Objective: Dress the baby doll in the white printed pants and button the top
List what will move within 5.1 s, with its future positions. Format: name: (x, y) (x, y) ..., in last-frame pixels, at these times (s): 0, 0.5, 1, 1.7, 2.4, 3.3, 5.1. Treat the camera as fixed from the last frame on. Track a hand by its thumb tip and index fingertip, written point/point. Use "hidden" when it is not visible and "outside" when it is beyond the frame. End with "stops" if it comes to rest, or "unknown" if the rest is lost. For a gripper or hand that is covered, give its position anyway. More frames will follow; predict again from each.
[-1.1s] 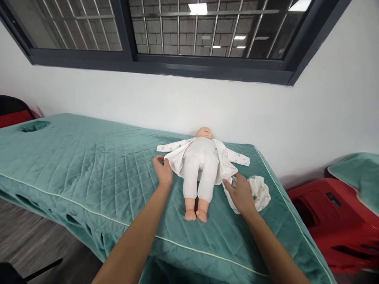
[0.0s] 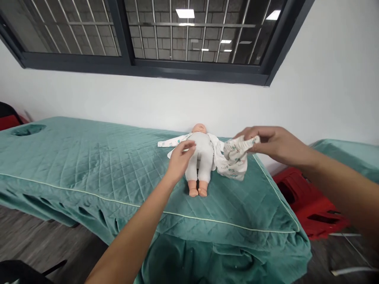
white printed baby pants: (235, 158) (200, 186) (196, 172) (197, 171) (195, 171) (193, 185) (201, 174)
baby doll: (200, 155) (200, 155) (200, 155) (200, 155) (200, 155) (200, 155) (200, 144)
left hand: (194, 147)/(195, 144) (217, 124)/(203, 129) (202, 134)/(193, 138) (192, 136)/(197, 134) (195, 147)/(203, 146) (202, 161)/(205, 156) (210, 150)/(206, 152)
right hand: (243, 147)/(242, 145) (229, 115)/(231, 111) (213, 144)/(214, 137) (210, 160)/(209, 158) (204, 149)/(200, 149) (199, 178)/(193, 173) (215, 159)/(211, 156)

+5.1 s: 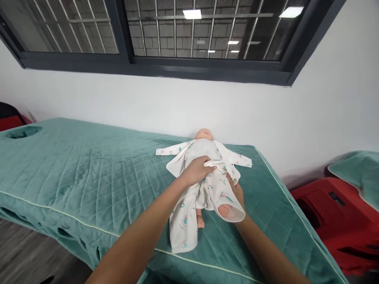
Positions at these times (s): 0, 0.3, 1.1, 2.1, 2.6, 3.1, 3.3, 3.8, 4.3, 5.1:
white printed baby pants: (204, 196) (207, 192) (196, 191) (200, 191) (196, 193) (207, 191) (205, 192) (204, 210) (205, 224) (200, 214)
baby doll: (204, 155) (205, 153) (202, 159) (202, 159) (202, 159) (202, 159) (202, 159) (202, 159) (202, 159) (204, 163)
left hand: (217, 167)/(212, 168) (216, 162)/(213, 161) (197, 164)/(196, 160) (202, 165)/(202, 171) (198, 163)/(200, 167) (203, 171)/(204, 171) (199, 165)/(202, 166) (190, 199)/(194, 193) (190, 233)/(189, 232) (181, 194)/(182, 193)
right hand: (223, 177)/(217, 172) (224, 168)/(220, 164) (197, 165)/(197, 168) (202, 169)/(199, 168) (196, 179)/(193, 177) (201, 165)/(197, 164) (199, 167)/(195, 167) (191, 190)/(195, 187) (198, 194)/(197, 195) (197, 193)/(197, 192)

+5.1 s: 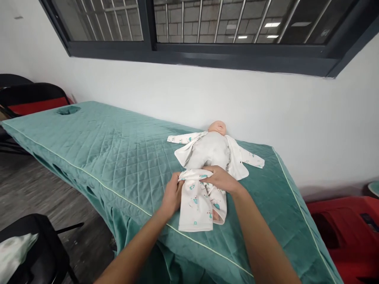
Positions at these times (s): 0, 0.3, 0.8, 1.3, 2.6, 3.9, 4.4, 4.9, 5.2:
white printed baby pants: (199, 199) (197, 187) (199, 185) (202, 185) (204, 178) (204, 183) (205, 183) stops
baby doll: (211, 155) (211, 152) (211, 149) (211, 149) (211, 149) (211, 149) (211, 149) (212, 146) (212, 145)
left hand: (184, 178)/(185, 178) (186, 166)/(188, 164) (189, 160)/(191, 157) (188, 162)/(190, 161) (194, 144)/(190, 149) (191, 156)/(193, 154) (191, 158)/(193, 155) (196, 157)/(200, 155) (199, 155)/(202, 155)
right hand: (199, 180)/(199, 179) (199, 172)/(197, 172) (202, 163)/(203, 166) (219, 168)/(218, 166) (228, 156)/(229, 159) (225, 166)/(228, 166) (221, 165)/(224, 163) (221, 161)/(221, 157) (222, 159)/(221, 158)

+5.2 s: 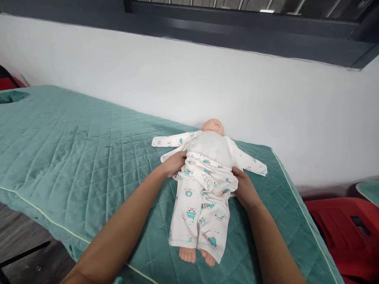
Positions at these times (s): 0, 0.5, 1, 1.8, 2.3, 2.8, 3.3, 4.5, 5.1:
left hand: (192, 165)/(196, 164) (185, 152)/(186, 150) (196, 164)/(195, 160) (199, 142)/(193, 147) (191, 143)/(188, 147) (192, 152)/(191, 152) (187, 161)/(190, 154) (195, 157)/(199, 151) (197, 159)/(202, 150)
right hand: (222, 172)/(220, 169) (230, 167)/(231, 169) (220, 175)/(226, 172) (227, 150)/(230, 157) (227, 158)/(230, 161) (230, 166)/(230, 165) (227, 168)/(227, 166) (221, 164)/(221, 160) (219, 162)/(218, 157)

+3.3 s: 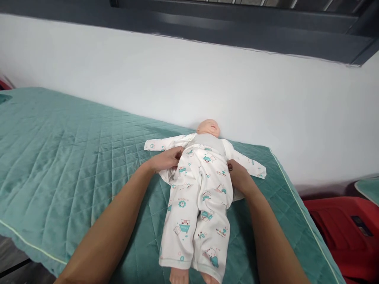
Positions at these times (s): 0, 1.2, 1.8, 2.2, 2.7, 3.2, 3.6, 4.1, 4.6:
left hand: (181, 166)/(185, 159) (189, 162)/(194, 155) (192, 164)/(197, 153) (197, 160)/(198, 158) (194, 154)/(197, 154) (189, 152)/(192, 147) (185, 150)/(185, 146) (192, 148)/(192, 149) (198, 138)/(195, 140)
right hand: (225, 172)/(225, 169) (218, 168)/(218, 163) (215, 166)/(215, 160) (215, 166)/(218, 165) (216, 162)/(215, 161) (218, 162)/(217, 162) (227, 157)/(227, 155) (209, 153)/(212, 152) (216, 143)/(221, 149)

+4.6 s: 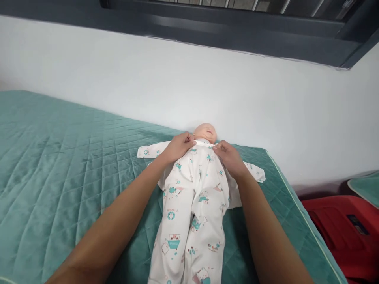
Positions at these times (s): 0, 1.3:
left hand: (195, 142)/(191, 144) (176, 147)/(181, 145)
right hand: (213, 147)/(219, 153) (221, 164)/(219, 163)

